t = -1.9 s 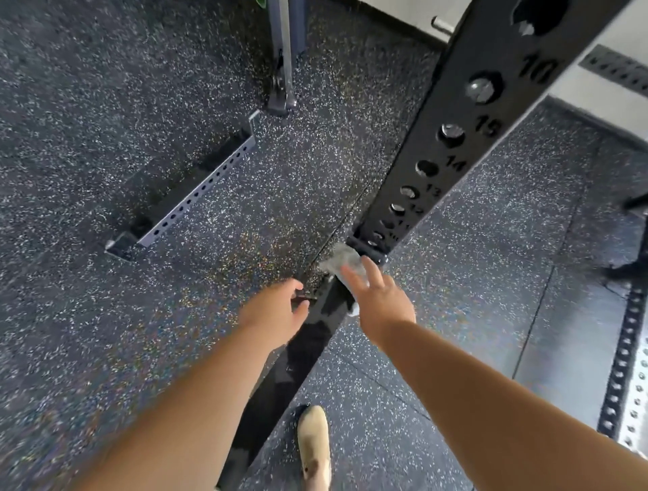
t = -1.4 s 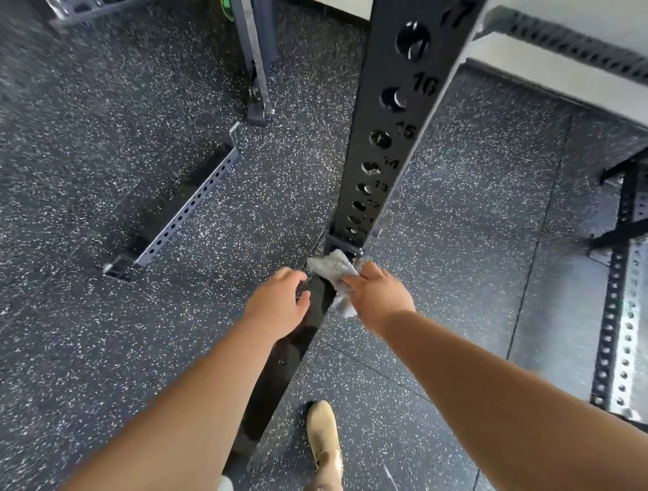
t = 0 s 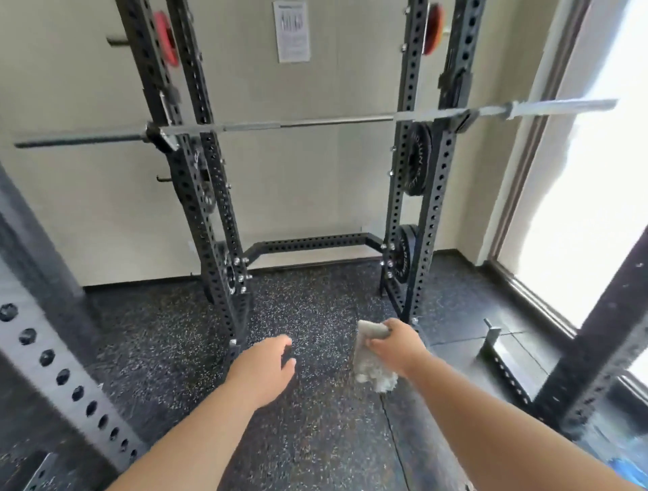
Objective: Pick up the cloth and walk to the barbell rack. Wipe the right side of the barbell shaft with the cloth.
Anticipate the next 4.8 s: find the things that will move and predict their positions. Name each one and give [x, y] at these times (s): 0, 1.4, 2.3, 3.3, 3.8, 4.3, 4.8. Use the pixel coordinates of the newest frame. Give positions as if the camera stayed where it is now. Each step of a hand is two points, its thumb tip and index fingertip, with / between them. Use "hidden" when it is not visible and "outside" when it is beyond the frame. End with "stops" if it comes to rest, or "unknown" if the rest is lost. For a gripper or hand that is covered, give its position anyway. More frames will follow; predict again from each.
gray cleaning cloth: [372, 354] [428, 173] [474, 161] [503, 125] [518, 128] [538, 107] [517, 113]
left hand: [295, 354]/[292, 336] [378, 178]/[376, 170] [446, 158]/[446, 153] [492, 112]/[490, 110] [513, 111]/[507, 108] [521, 106]/[509, 103] [510, 104]/[504, 109]
right hand: [371, 342]/[377, 331] [434, 163]/[432, 157] [480, 154]/[483, 151] [515, 118]/[517, 115] [528, 124]/[527, 122] [539, 104]/[543, 100] [520, 116]/[515, 105]

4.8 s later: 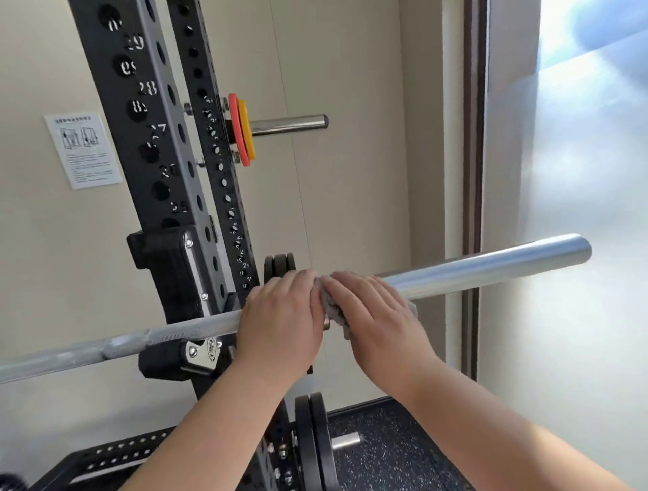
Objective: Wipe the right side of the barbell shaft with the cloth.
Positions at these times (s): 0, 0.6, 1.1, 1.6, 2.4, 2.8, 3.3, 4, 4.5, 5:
gray cleaning cloth: [336, 309] [352, 312] [359, 305] [396, 298] [511, 282] [466, 289] [500, 283] [538, 281] [524, 284] [518, 282]
left hand: [313, 283]/[317, 288] [319, 300]/[318, 286] [319, 268]/[322, 293] [324, 274]/[326, 283] [319, 270]/[322, 290] [325, 275]/[320, 281] [357, 261]/[332, 292] [459, 257]/[416, 279] [451, 290]/[414, 274] [452, 240]/[432, 259]
right hand: [357, 310]/[333, 280] [365, 314]/[360, 275] [372, 308]/[362, 275] [408, 284]/[405, 255] [526, 248]/[508, 244] [471, 262]/[462, 253] [506, 247]/[493, 243] [559, 235]/[542, 240] [537, 237]/[525, 244] [534, 241]/[524, 243]

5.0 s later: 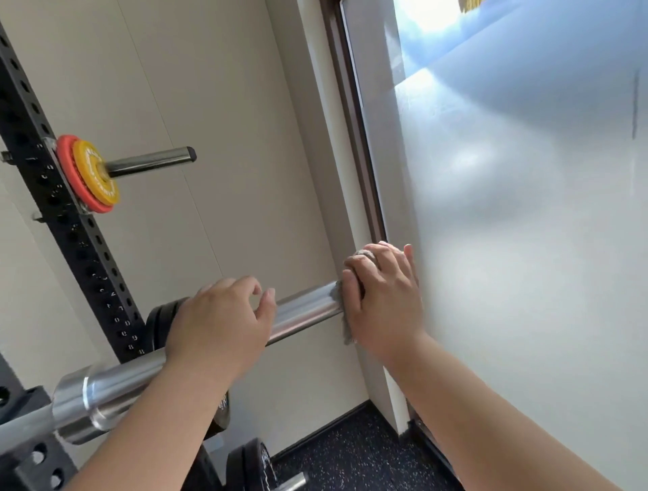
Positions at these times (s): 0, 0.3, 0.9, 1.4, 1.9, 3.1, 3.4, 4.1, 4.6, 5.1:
gray cleaning cloth: [346, 316] [362, 297] [337, 310] [309, 328] [300, 337] [358, 294] [371, 294] [305, 328] [301, 332] [296, 334]
left hand: [265, 286]/[252, 309] [268, 291]/[251, 330] [271, 315]/[247, 330] [276, 340]/[247, 313] [232, 303]/[213, 340] [233, 325]/[211, 350] [230, 307]/[213, 344] [225, 307]/[210, 344] [234, 337]/[209, 341] [206, 320]/[179, 359]
right hand: [353, 270]/[350, 272] [378, 258]/[369, 255] [343, 283]/[338, 279] [311, 297]/[306, 289] [300, 300]/[295, 296] [372, 255]/[365, 264] [382, 250]/[375, 260] [312, 293]/[309, 288] [297, 284]/[300, 292] [298, 282]/[301, 298]

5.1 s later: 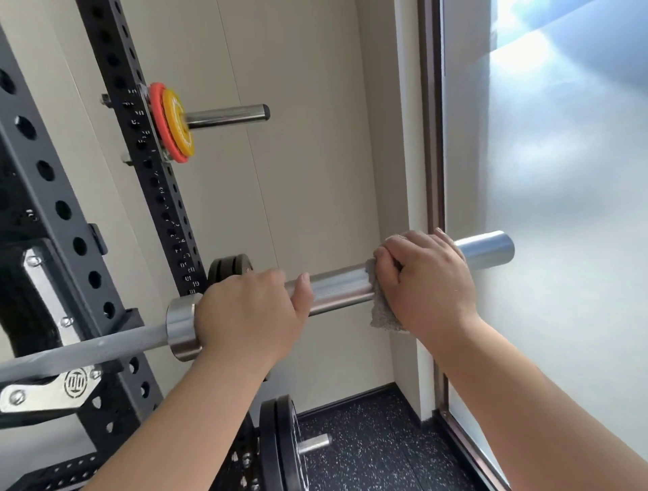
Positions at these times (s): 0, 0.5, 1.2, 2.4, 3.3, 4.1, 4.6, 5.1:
gray cleaning cloth: [381, 299] [354, 305] [282, 337] [204, 364] [222, 349] [216, 349] [234, 325] [169, 359]
left hand: [301, 270]/[269, 303] [285, 283]/[271, 302] [196, 282]/[204, 317] [177, 337]/[179, 303] [167, 318]/[181, 280] [179, 345]/[180, 307] [167, 370]/[175, 333] [133, 371]/[141, 326]
right hand: [391, 246]/[387, 264] [365, 250]/[365, 272] [267, 282]/[282, 293] [208, 305]/[214, 306] [223, 300]/[223, 303] [221, 310]/[225, 302] [245, 276]/[237, 271] [162, 300]/[163, 305]

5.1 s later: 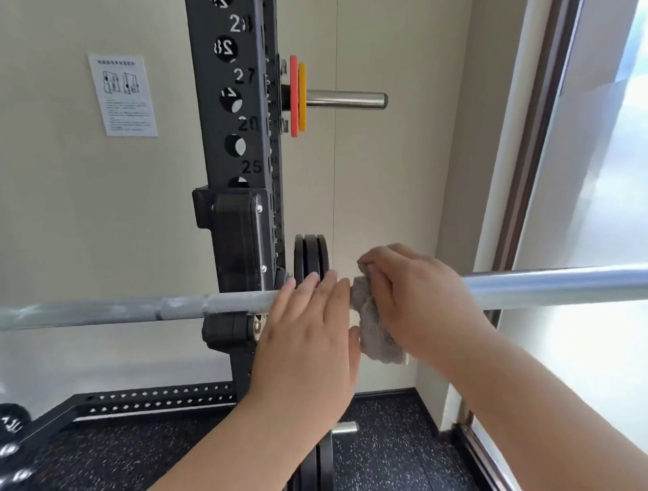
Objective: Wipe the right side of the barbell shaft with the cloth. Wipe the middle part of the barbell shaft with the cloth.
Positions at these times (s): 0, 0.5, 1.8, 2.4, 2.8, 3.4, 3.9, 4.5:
gray cleaning cloth: [373, 320] [388, 301] [346, 331] [311, 311] [281, 313] [249, 308] [134, 306] [116, 304]
left hand: [353, 324]/[341, 284] [393, 313]/[361, 304] [146, 274]/[151, 283] [128, 271]/[109, 317] [129, 277]/[107, 321] [123, 278]/[112, 316] [112, 283]/[115, 306] [1, 282]/outside
right hand: [376, 265]/[363, 269] [382, 247]/[368, 247] [331, 263]/[353, 286] [316, 291]/[285, 273] [275, 287]/[277, 273] [212, 282]/[231, 297] [135, 297]/[148, 303] [102, 283]/[139, 304]

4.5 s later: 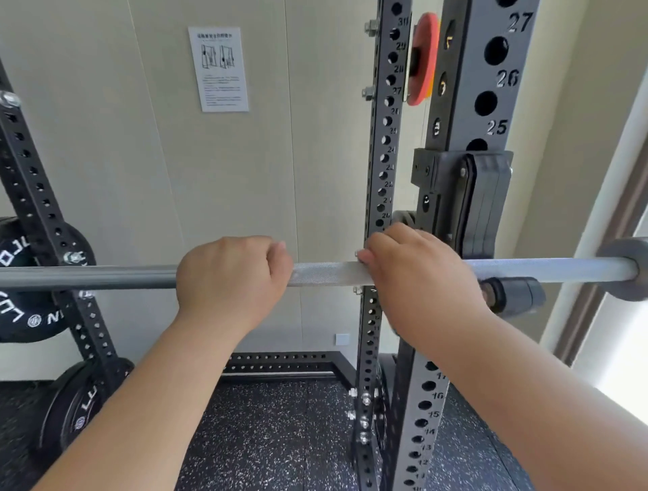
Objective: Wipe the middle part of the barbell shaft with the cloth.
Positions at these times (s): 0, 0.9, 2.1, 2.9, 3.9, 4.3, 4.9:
gray cleaning cloth: [382, 266] [350, 263] [299, 284] [272, 279] [140, 285] [126, 283] [51, 284]
left hand: [274, 242]/[255, 273] [235, 238]/[218, 275] [223, 244]/[217, 273] [180, 250]/[166, 276] outside outside outside
right hand: [369, 246]/[382, 268] [334, 264]/[358, 252] [286, 290]/[297, 261] [242, 301]/[285, 270] [118, 295]/[147, 286] [74, 296]/[154, 286] outside/[80, 285]

